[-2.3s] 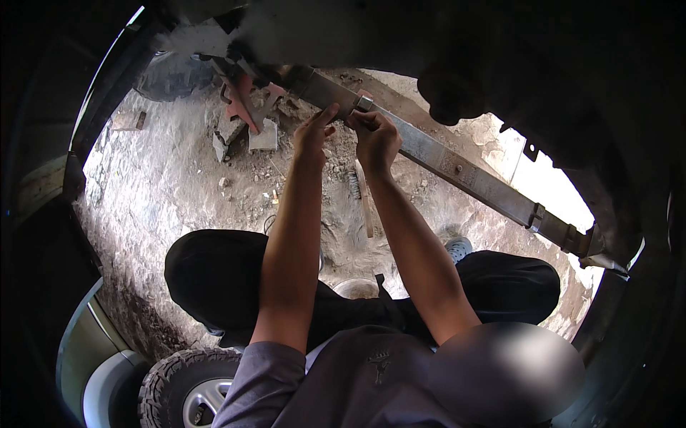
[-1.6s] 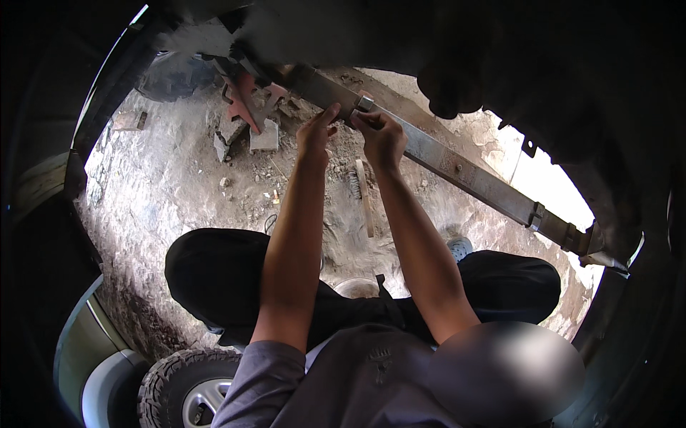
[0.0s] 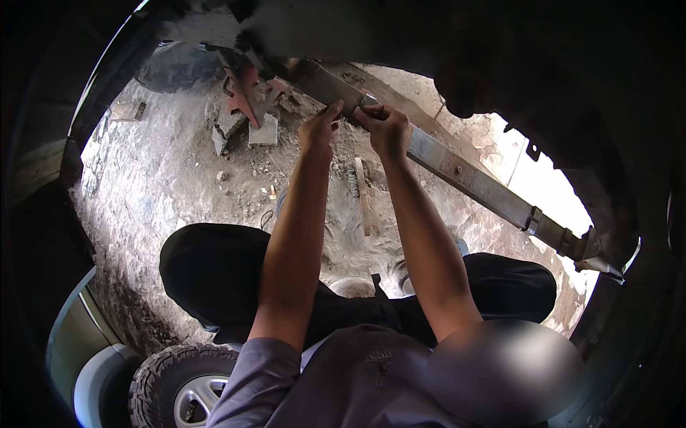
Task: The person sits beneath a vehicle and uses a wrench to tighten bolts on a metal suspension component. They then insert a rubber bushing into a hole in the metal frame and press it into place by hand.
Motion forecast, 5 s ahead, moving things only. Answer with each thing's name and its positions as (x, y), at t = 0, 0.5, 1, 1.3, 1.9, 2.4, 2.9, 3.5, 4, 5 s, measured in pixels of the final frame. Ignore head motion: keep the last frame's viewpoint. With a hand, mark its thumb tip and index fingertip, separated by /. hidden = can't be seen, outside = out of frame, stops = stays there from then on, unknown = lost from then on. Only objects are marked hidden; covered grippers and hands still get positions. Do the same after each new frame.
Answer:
small dark folded sandpaper piece: (369, 112) (367, 104) (372, 111) (369, 110) (370, 114) (369, 109) (371, 103) (372, 105) (368, 105) (407, 146)
left hand: (340, 103)/(336, 106) (341, 99)/(338, 101) (340, 99)/(337, 100) (339, 100)/(336, 102) (338, 100)/(335, 101) (339, 101)/(335, 102) (340, 100)/(336, 100) (341, 99)/(337, 101) (339, 100)/(336, 104) (335, 104)/(317, 109)
right hand: (355, 111)/(365, 110) (354, 103)/(363, 103) (353, 109)/(361, 106) (352, 111)/(362, 108) (357, 112)/(366, 111) (360, 108)/(368, 108) (359, 102)/(370, 101) (357, 103)/(366, 101) (357, 105)/(369, 104) (393, 142)/(395, 143)

